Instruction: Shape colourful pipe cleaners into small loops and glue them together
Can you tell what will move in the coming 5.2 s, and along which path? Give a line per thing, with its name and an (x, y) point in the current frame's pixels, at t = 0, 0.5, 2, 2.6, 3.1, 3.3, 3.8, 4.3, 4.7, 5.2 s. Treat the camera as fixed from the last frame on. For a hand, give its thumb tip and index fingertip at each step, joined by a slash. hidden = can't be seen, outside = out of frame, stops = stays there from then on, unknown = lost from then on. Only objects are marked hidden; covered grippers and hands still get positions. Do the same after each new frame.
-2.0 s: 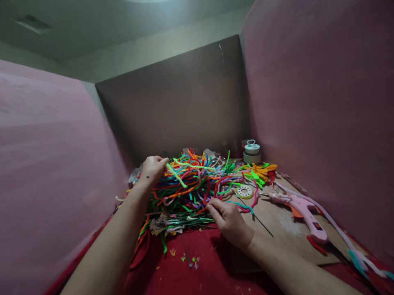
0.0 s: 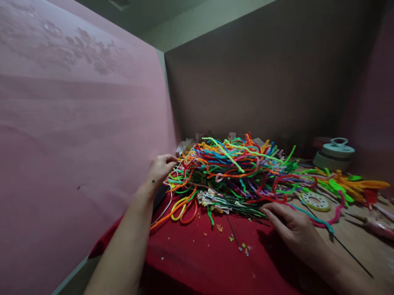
lime green pipe cleaner with a hooked end: hidden hidden (151, 101) (327, 171) hidden hidden hidden hidden hidden hidden
long bright green pipe cleaner: hidden hidden hidden hidden (318, 184) (323, 181) (318, 173) (295, 194) (280, 224) (296, 224)
left hand: (179, 165)/(181, 164) (180, 173)/(179, 169) (137, 104)/(141, 103) (323, 170)/(322, 175) (307, 182)/(306, 182) (313, 176)/(310, 179) (274, 178)/(275, 182) (250, 182)/(249, 188) (249, 173)/(244, 174) (303, 252)/(324, 235)
right hand: (265, 212)/(261, 214) (265, 210)/(262, 213) (267, 209)/(262, 215) (261, 216)/(254, 212) (261, 219)/(254, 213) (262, 217)/(256, 213) (316, 177)/(302, 170) (335, 167)/(318, 171) (326, 168)/(302, 179) (350, 170)/(320, 177)

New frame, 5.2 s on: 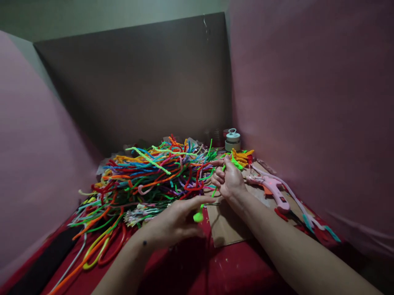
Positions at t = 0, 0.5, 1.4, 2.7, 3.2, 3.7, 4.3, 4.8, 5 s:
long bright green pipe cleaner: (203, 206) (195, 206) (183, 191) (174, 209) (172, 212) (163, 207) (163, 205) (172, 174) (167, 180)
left hand: (203, 228)/(215, 206) (179, 180)/(185, 179) (170, 175)/(175, 180) (151, 171)/(161, 178) (140, 170)/(151, 179) (135, 170)/(146, 178) (142, 172)/(147, 179) (180, 188)/(182, 187) (179, 184)/(177, 190)
right hand: (228, 152)/(215, 163) (194, 180)/(190, 183) (185, 205)/(183, 210) (181, 216)/(182, 220) (180, 209)/(173, 222) (170, 211)/(165, 217) (167, 214)/(170, 217) (178, 199)/(178, 202) (181, 193)/(178, 200)

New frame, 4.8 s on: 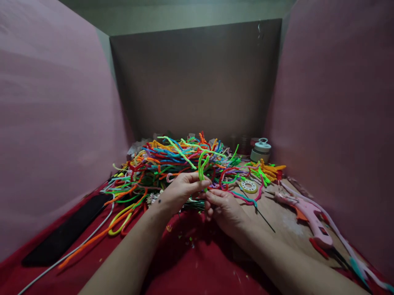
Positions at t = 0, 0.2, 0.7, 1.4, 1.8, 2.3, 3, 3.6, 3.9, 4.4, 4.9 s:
long bright green pipe cleaner: (202, 168) (196, 173) (200, 171) (199, 170) (197, 169) (200, 171) (204, 177) (207, 179) (208, 181) (209, 185) (209, 186)
left hand: (210, 183)/(209, 184) (209, 180)/(204, 185) (210, 185)/(206, 188) (208, 181)/(204, 184) (209, 180)/(205, 184) (211, 184)/(206, 188) (211, 181)/(202, 190) (213, 188)/(209, 191) (208, 188)/(209, 192) (206, 191)/(201, 195) (203, 191)/(200, 195)
right hand: (205, 194)/(202, 198) (208, 190)/(203, 195) (202, 195)/(204, 200) (205, 196)/(206, 195) (206, 195)/(208, 191) (205, 196)/(204, 196) (205, 196)/(207, 198) (207, 194)/(209, 196) stops

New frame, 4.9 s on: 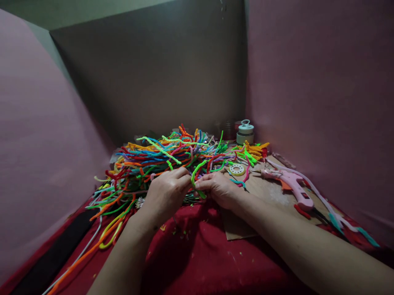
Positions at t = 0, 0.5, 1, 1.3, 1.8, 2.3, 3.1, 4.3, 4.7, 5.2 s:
long bright green pipe cleaner: (194, 179) (187, 181) (190, 179) (188, 176) (191, 169) (197, 171) (192, 185) (195, 188) (197, 184) (191, 186)
left hand: (188, 184)/(187, 189) (191, 187)/(189, 192) (189, 177)/(189, 176) (190, 182)/(190, 186) (194, 177)/(188, 185) (193, 178)/(194, 180) (191, 181)/(187, 188) (193, 176)/(191, 182) (195, 180)/(193, 184) (193, 175)/(185, 185)
right hand: (195, 189)/(198, 189) (197, 187)/(194, 191) (195, 180)/(194, 183) (192, 185)/(195, 188) (194, 182)/(192, 186) (195, 178)/(196, 185) (190, 187)/(196, 196) (192, 192)/(195, 200) (195, 191)/(199, 201) (193, 194)/(195, 203)

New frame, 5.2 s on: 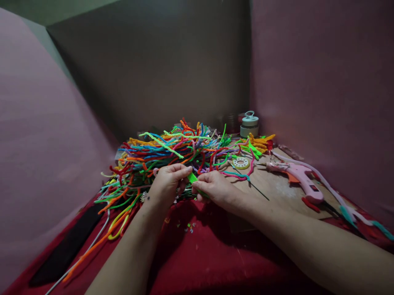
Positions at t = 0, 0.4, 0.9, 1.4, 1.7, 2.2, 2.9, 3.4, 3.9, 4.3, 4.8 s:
long bright green pipe cleaner: (194, 179) (195, 179) (195, 181) (201, 194) (209, 168) (211, 170) (214, 168) (212, 165) (207, 169) (204, 171) (202, 173)
left hand: (195, 169)/(188, 179) (195, 168)/(193, 173) (195, 171)/(191, 176) (200, 174)/(196, 178) (204, 172)/(204, 176) (213, 180)/(214, 170) (217, 192)/(211, 191) (208, 184)/(216, 182) (204, 177)/(208, 177) (199, 178)/(203, 180) (198, 179)/(198, 185)
right hand: (196, 188)/(198, 197) (195, 186)/(196, 195) (194, 189)/(195, 197) (193, 186)/(191, 190) (202, 162)/(205, 165) (206, 161)/(209, 164) (211, 158)/(212, 158) (208, 163)/(214, 164) (201, 169)/(207, 172) (201, 172)/(210, 177) (205, 176)/(209, 181)

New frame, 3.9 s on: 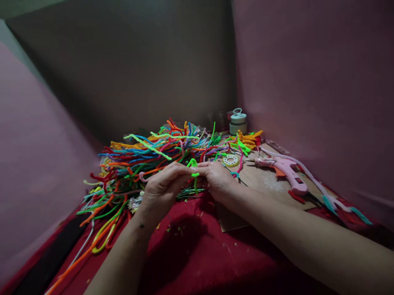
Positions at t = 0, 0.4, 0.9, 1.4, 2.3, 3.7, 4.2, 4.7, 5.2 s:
long bright green pipe cleaner: (194, 170) (191, 173) (190, 174) (188, 173) (189, 172) (194, 170) (194, 168) (195, 173) (181, 164)
left hand: (190, 178)/(194, 178) (186, 180)/(191, 182) (186, 181)/(186, 187) (187, 184)/(186, 190) (183, 173)/(179, 169) (196, 183)/(195, 176) (194, 174)/(192, 183) (194, 176)/(192, 188) (182, 169)/(180, 178)
right hand: (187, 170)/(195, 173) (188, 174)/(197, 178) (193, 177)/(197, 182) (193, 179)/(197, 186) (189, 173)/(193, 177) (193, 172)/(197, 174) (192, 169)/(195, 171) (193, 161)/(197, 167) (179, 183)/(189, 183)

